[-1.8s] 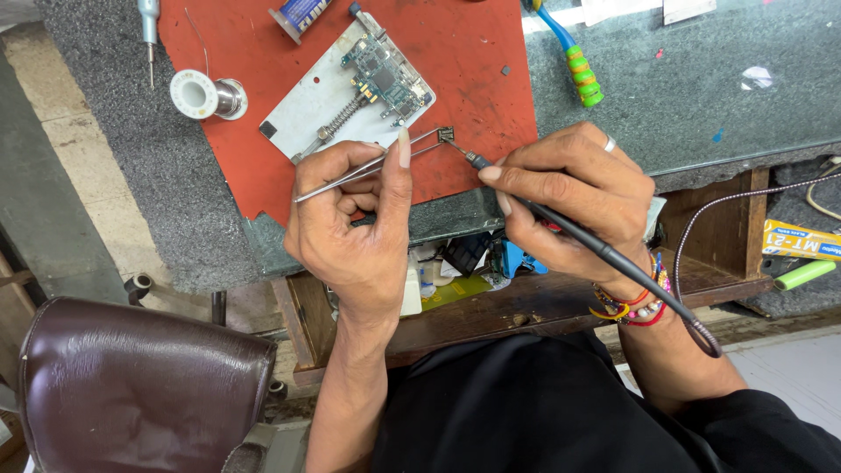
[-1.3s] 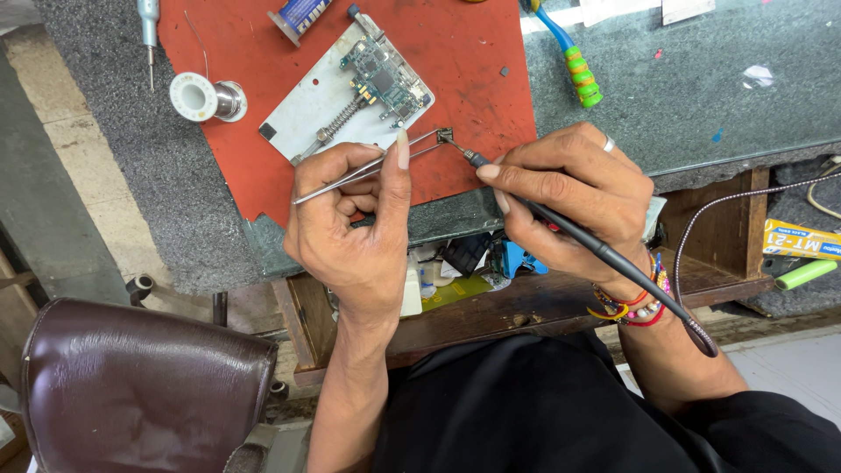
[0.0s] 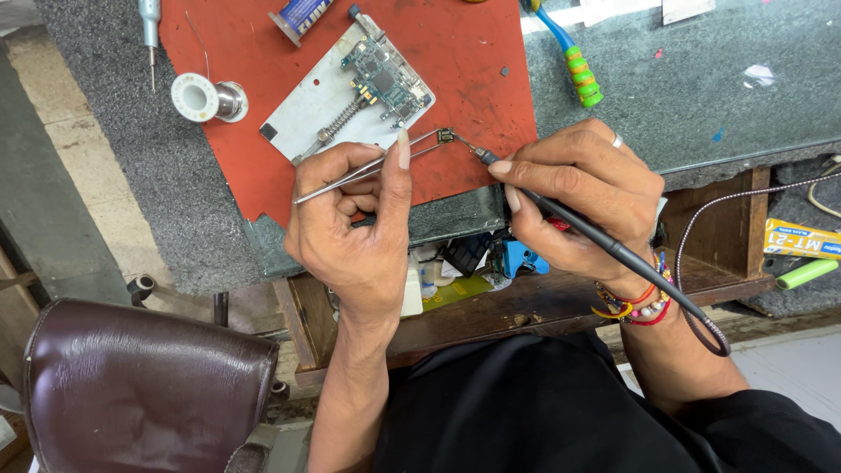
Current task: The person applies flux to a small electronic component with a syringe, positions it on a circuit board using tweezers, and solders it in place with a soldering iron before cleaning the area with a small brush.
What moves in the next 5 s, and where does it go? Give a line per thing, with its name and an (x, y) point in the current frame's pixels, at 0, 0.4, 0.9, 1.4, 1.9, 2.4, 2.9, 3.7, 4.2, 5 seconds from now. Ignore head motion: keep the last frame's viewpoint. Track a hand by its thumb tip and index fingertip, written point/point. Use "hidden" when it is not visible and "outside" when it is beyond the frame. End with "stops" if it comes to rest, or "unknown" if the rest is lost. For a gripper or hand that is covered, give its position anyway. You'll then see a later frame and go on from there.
metal tweezers: (368, 169) (367, 170) (367, 169) (366, 174) (367, 173) (368, 167) (392, 118) (351, 164) stops
left hand: (400, 149)/(371, 153) (400, 152)/(371, 155) (398, 152)/(370, 155) (398, 154)/(373, 157) (403, 159)/(375, 156) (411, 154)/(385, 154) (432, 124)/(403, 116) (390, 150)/(360, 153) (389, 148)/(360, 148) (391, 146)/(363, 146)
right hand: (511, 186)/(506, 168) (510, 191)/(501, 172) (510, 189)/(504, 174) (528, 173)/(529, 157) (533, 171)/(532, 154) (518, 189)/(513, 170) (519, 190)/(515, 169) (514, 173)/(516, 160) (513, 182)/(515, 166) (502, 187)/(502, 168)

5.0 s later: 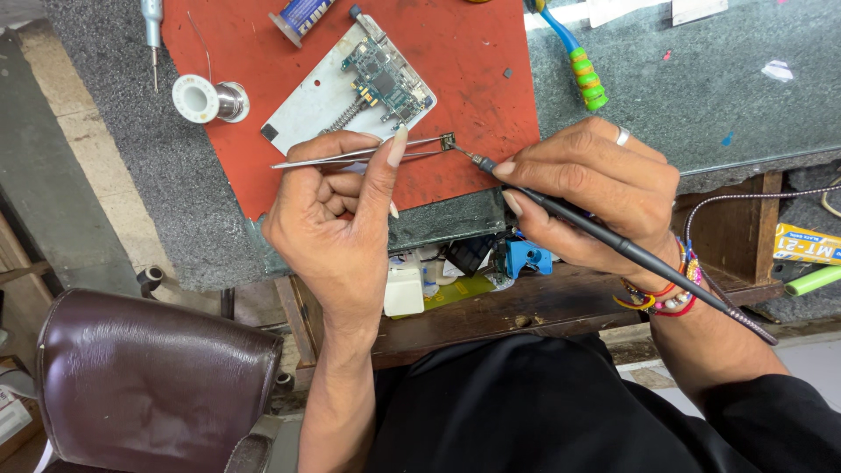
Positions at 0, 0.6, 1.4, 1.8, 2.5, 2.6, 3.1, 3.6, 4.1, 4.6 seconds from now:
black soldering iron: (597, 231) (598, 231) (599, 230) (612, 227) (651, 56) (650, 56) (652, 56) (642, 59) (667, 57) outside
right hand: (506, 187)/(507, 168) (506, 189)/(507, 170) (511, 190)/(513, 176) (525, 183)/(529, 168) (575, 7)/(571, 11) (571, 7)/(570, 11) (571, 5)/(570, 10) (565, 12)/(565, 7) (585, 1)/(576, 11) outside/(658, 13)

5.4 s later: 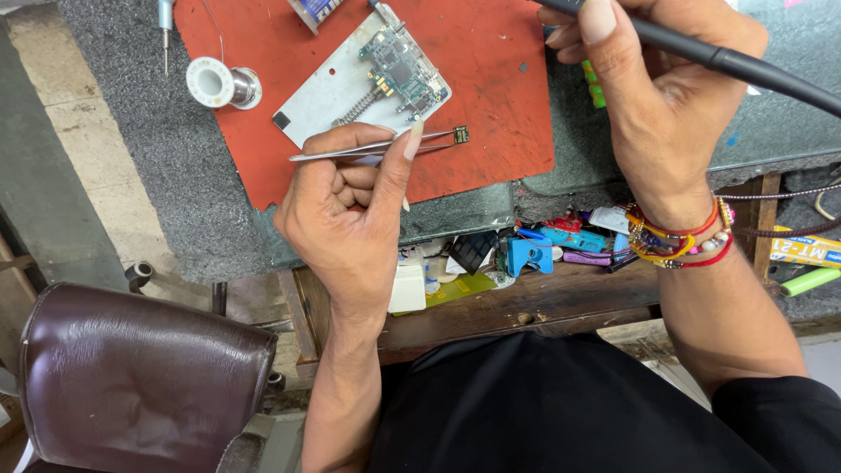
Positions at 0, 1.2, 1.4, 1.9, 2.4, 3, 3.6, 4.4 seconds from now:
black soldering iron: (683, 46) (604, 230) stops
right hand: (608, 22)/(576, 22) (533, 188)/(526, 166) (530, 185)/(524, 163) (529, 187)/(522, 161) (530, 185)/(525, 160) (531, 189)/(522, 166) stops

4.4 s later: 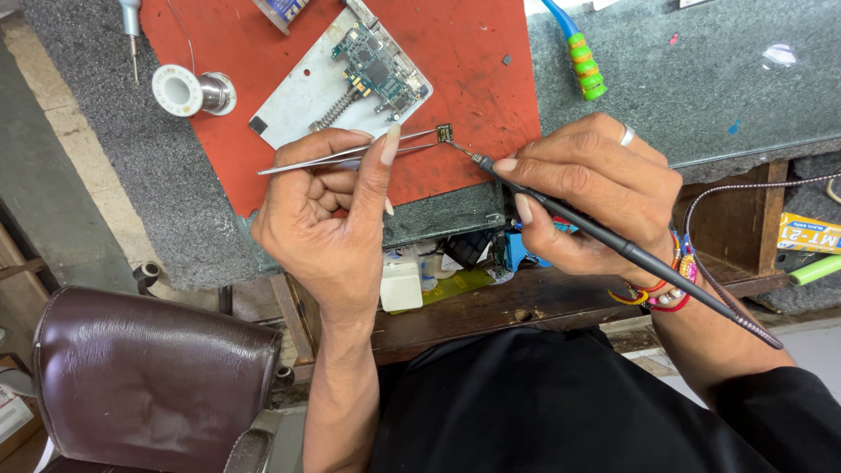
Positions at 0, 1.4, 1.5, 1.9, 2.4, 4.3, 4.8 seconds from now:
left hand: (386, 142)/(357, 141) (387, 142)/(358, 142) (387, 142)/(359, 141) (387, 142)/(359, 141) (388, 142)/(359, 141) (480, 74)/(450, 55) unknown

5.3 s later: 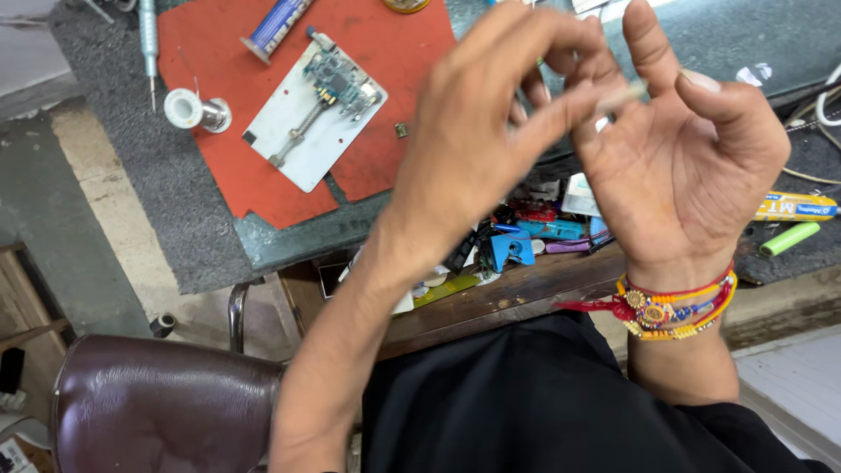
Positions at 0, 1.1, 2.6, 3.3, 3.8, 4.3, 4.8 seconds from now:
blue and green toothbrush: hidden (576, 17) (483, 111) (473, 121) (458, 164) (436, 184) (432, 177)
yellow needle-tip squeeze bottle: hidden hidden (329, 199) (328, 201) (300, 215) (275, 72) (292, 131)
left hand: (574, 86)/(554, 74) (318, 54)/(288, 15) (340, 218)/(314, 181) (343, 218)/(315, 188) (319, 222)/(277, 199) (293, 104)/(248, 58) (324, 156)/(268, 123)
right hand: (701, 83)/(639, 35) (569, 40)/(572, 35) (488, 130)/(486, 102) (481, 138)/(476, 112) (468, 181)/(461, 149) (446, 202)/(434, 163) (437, 203)/(419, 163)

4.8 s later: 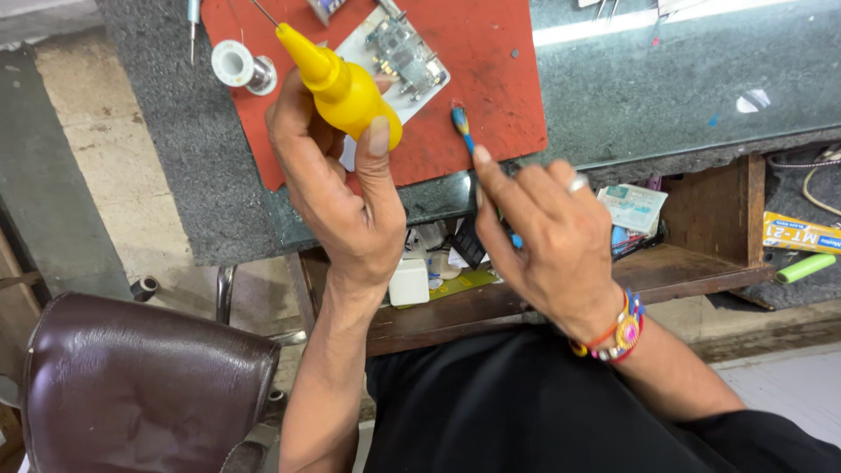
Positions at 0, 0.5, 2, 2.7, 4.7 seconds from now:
blue and green toothbrush: (478, 164) (466, 151) (470, 133) (485, 153) outside
yellow needle-tip squeeze bottle: (344, 95) (335, 108) (392, 176) (399, 176) hidden
left hand: (377, 127)/(316, 82) (370, 137)/(306, 93) (399, 195)/(383, 161) (408, 196)/(385, 151) outside
right hand: (483, 193)/(474, 147) (481, 186)/(470, 141) (492, 174)/(483, 130) (499, 191)/(495, 146) unknown

